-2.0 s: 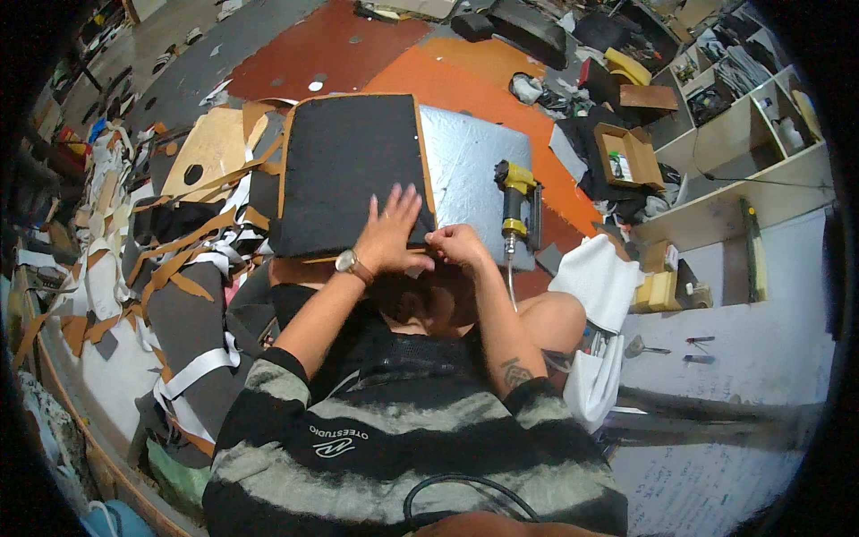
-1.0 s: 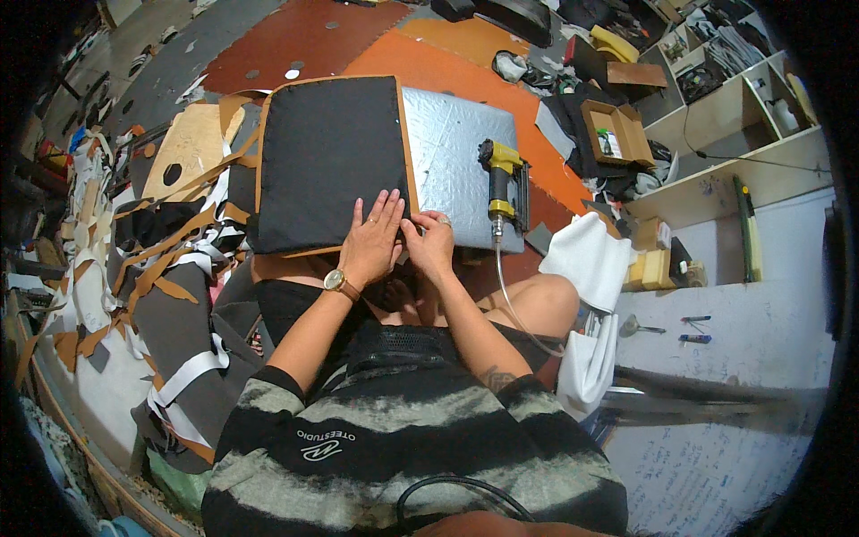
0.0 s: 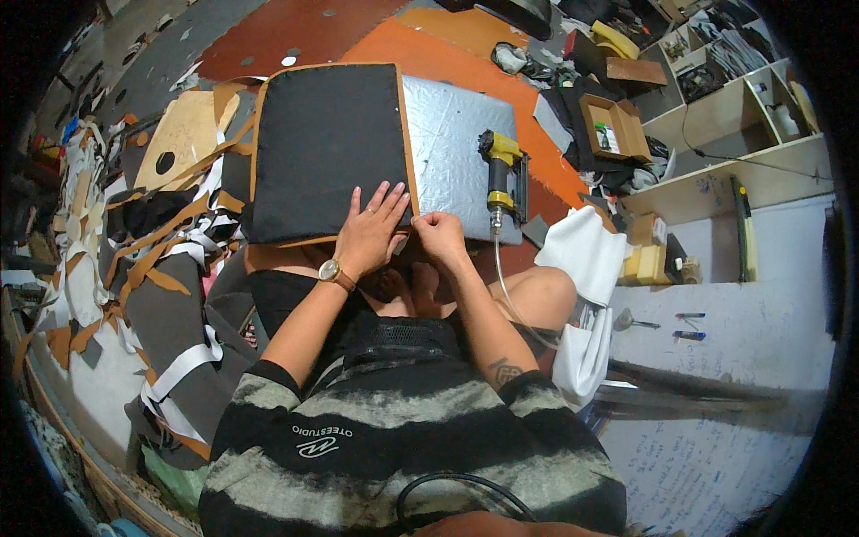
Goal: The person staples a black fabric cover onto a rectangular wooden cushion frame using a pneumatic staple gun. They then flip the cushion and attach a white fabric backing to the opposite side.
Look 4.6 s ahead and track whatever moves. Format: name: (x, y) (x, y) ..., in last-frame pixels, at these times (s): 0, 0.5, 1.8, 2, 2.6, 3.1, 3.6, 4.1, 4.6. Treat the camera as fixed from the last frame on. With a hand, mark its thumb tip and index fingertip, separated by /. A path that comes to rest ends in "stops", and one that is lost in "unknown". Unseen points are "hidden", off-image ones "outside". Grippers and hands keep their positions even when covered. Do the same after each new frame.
yellow and black pneumatic staple gun: (502, 170) (501, 158) (450, 231) (445, 231) (443, 231) (455, 179) (432, 171) (440, 200) (438, 210)
left hand: (400, 233)/(409, 200) (396, 234)/(417, 210) (398, 233)/(422, 214) (398, 232)/(422, 213) (399, 231)/(422, 212) (405, 232)/(417, 199) (403, 233)/(421, 216) (405, 231)/(420, 221) (338, 243)/(347, 222)
right hand: (413, 218)/(417, 227) (477, 180)/(507, 159) (445, 251)/(448, 245) (443, 251)/(449, 247) (444, 251)/(455, 250) (451, 190)/(460, 200) (431, 187)/(451, 201) (436, 216)/(456, 225) (437, 230)/(452, 232)

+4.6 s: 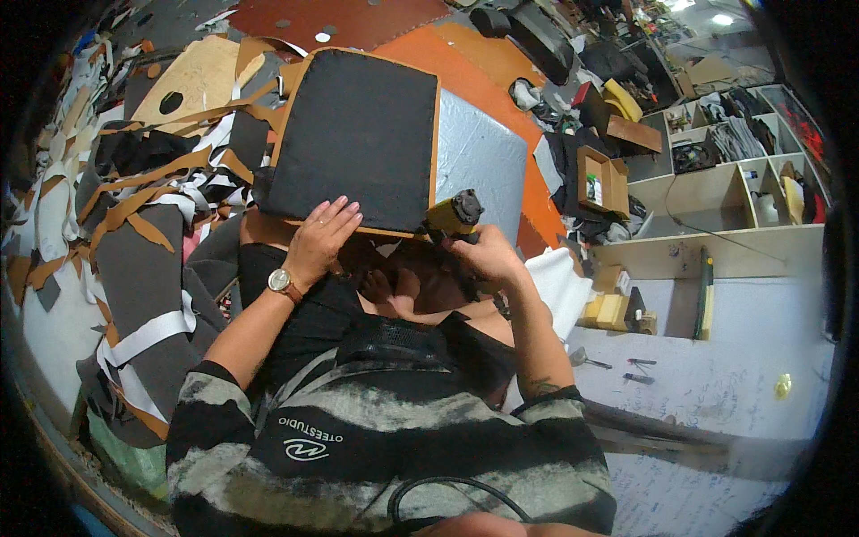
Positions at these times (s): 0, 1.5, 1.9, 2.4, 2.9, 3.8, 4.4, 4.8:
black and tan upholstered panel: (354, 141) (392, 137) (397, 133) (393, 122) (394, 127) (390, 130) (390, 132) (391, 137)
yellow and black pneumatic staple gun: (454, 226) (508, 200) (508, 200) (508, 200) (508, 200) (508, 200) (508, 200) (503, 187)
left hand: (344, 233)/(359, 215) (349, 224)/(350, 225) (335, 228)/(359, 187) (358, 203)/(388, 171) (345, 202)/(372, 180) (358, 222)/(371, 204) (350, 231)/(374, 211) (355, 233)/(377, 223)
right hand: (447, 243)/(457, 248) (433, 234)/(434, 211) (384, 224)/(377, 203) (393, 212)/(388, 197) (388, 219)/(383, 203) (380, 225)/(377, 215) (395, 227)/(392, 217) (491, 212)/(523, 185)

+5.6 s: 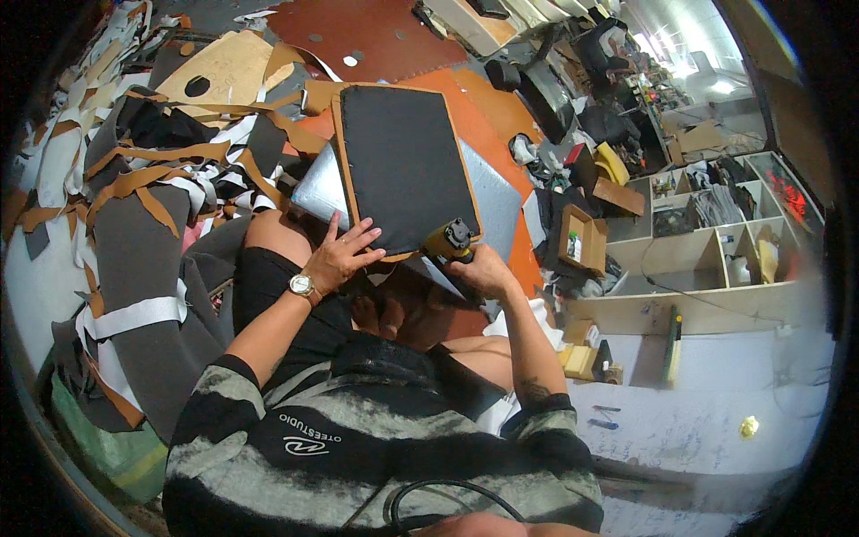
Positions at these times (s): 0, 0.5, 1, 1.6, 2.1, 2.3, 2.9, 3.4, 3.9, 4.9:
black and tan upholstered panel: (403, 168) (406, 169) (409, 168) (408, 163) (409, 163) (405, 161) (387, 169) (357, 158) (325, 14) (556, 96)
yellow and black pneumatic staple gun: (450, 251) (435, 248) (414, 250) (404, 238) (397, 219) (392, 213) (492, 285) (486, 300) stops
left hand: (362, 256)/(381, 253) (362, 256)/(383, 250) (367, 261)/(373, 219) (371, 255)/(361, 206) (367, 250)/(338, 195) (365, 253)/(337, 196) (347, 247)/(345, 199) (355, 237)/(385, 216) (420, 78)/(410, 65) (584, 73)/(577, 78)
right hand: (449, 268)/(457, 264) (433, 267)/(439, 258) (412, 270)/(420, 262) (404, 261)/(415, 255) (396, 243)/(411, 240) (390, 234)/(405, 231) (489, 276)/(480, 280) (469, 301)/(464, 309) (460, 297)/(454, 304) (466, 301)/(466, 303)

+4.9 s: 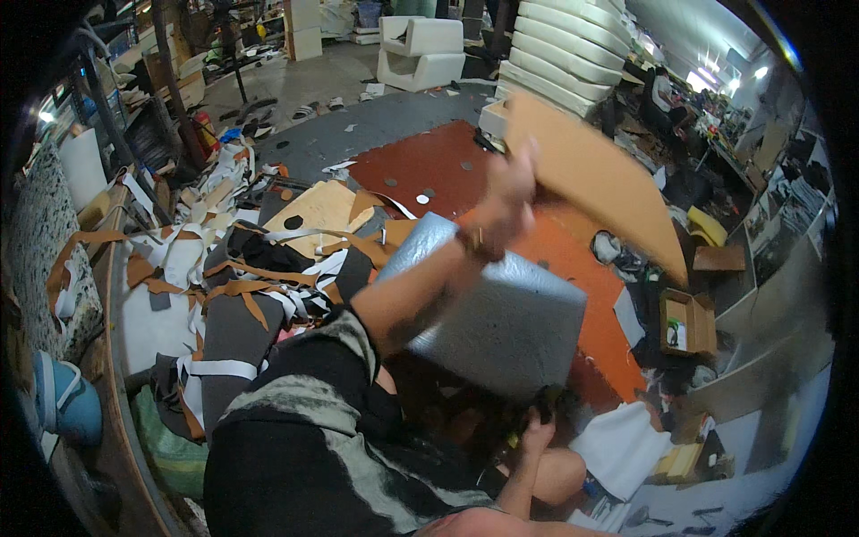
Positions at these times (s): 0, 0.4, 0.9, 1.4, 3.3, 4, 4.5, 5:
black and tan upholstered panel: (597, 175) (362, 118) stops
yellow and black pneumatic staple gun: (542, 408) (540, 414) (631, 448) hidden hidden hidden hidden hidden
silver padded swivel work top: (490, 315) (469, 308) (469, 312) (474, 320) (468, 316) (489, 323) stops
large white fabric sheet: (587, 533) (587, 533) (587, 533) (587, 533) (587, 533) (587, 533) outside (736, 470)
white and tan fabric sheet: (621, 447) (621, 447) (621, 447) (621, 447) (639, 434) (610, 432) stops
left hand: (513, 141)/(527, 149) (408, 253)/(399, 247) (410, 315)/(399, 288) (431, 339)/(431, 304) (459, 359)/(465, 326) (459, 343)/(468, 320) (455, 338)/(464, 317) (510, 341)/(514, 343)
right hand: (529, 408)/(532, 411) (533, 411)/(531, 416) (628, 447)/(630, 448) (502, 501)/(514, 497) (723, 421)/(716, 431) (533, 535)/outside outside (784, 435)/(781, 428)

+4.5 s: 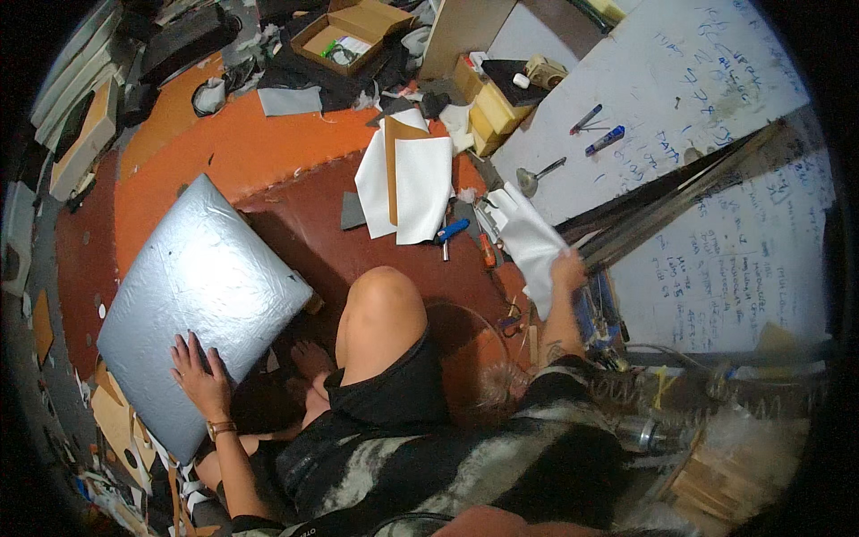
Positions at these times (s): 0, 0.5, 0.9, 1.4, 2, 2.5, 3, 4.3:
large white fabric sheet: (537, 244) (589, 89) (164, 352) (182, 352) (199, 310) (209, 318) (201, 306) (200, 310)
left hand: (208, 350)/(189, 333) (196, 331)/(212, 306) (128, 421)/(130, 379) (152, 438)/(152, 421) (102, 352)/(117, 345) (167, 410)/(152, 396) (163, 404)/(165, 407) (152, 428)/(149, 434)
right hand: (561, 252)/(566, 255) (626, 1)/outside (159, 333)/(174, 304) (232, 268)/(241, 218) (291, 252)/(300, 229) (293, 263)/(311, 248) (294, 259)/(317, 255) (182, 377)/(162, 345)

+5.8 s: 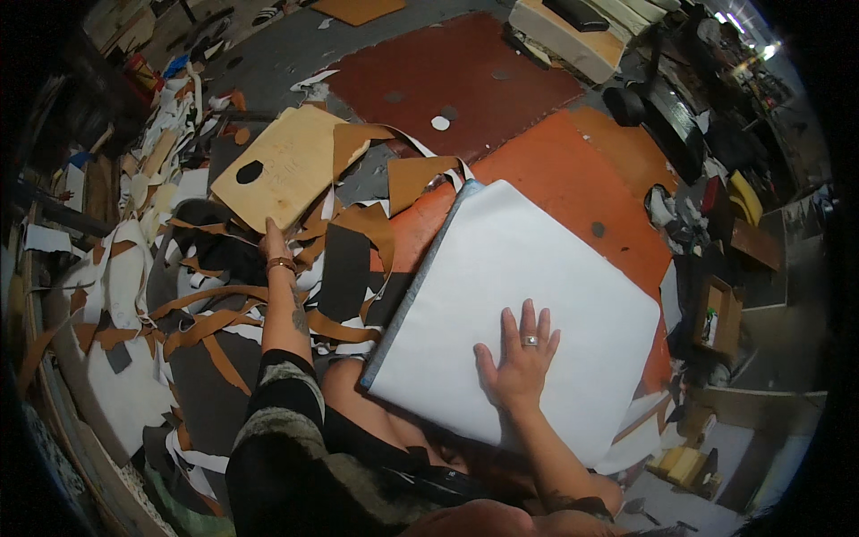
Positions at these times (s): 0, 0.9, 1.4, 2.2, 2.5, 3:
plywood board with handwriting: (282, 168) (168, 458) (664, 434) (548, 346) (547, 344) (542, 342)
right hand: (481, 350)/(509, 314) (474, 461)/(683, 433) (653, 460)/(655, 442) (602, 385)/(603, 382) (599, 387)/(604, 380) (592, 386)/(601, 369)

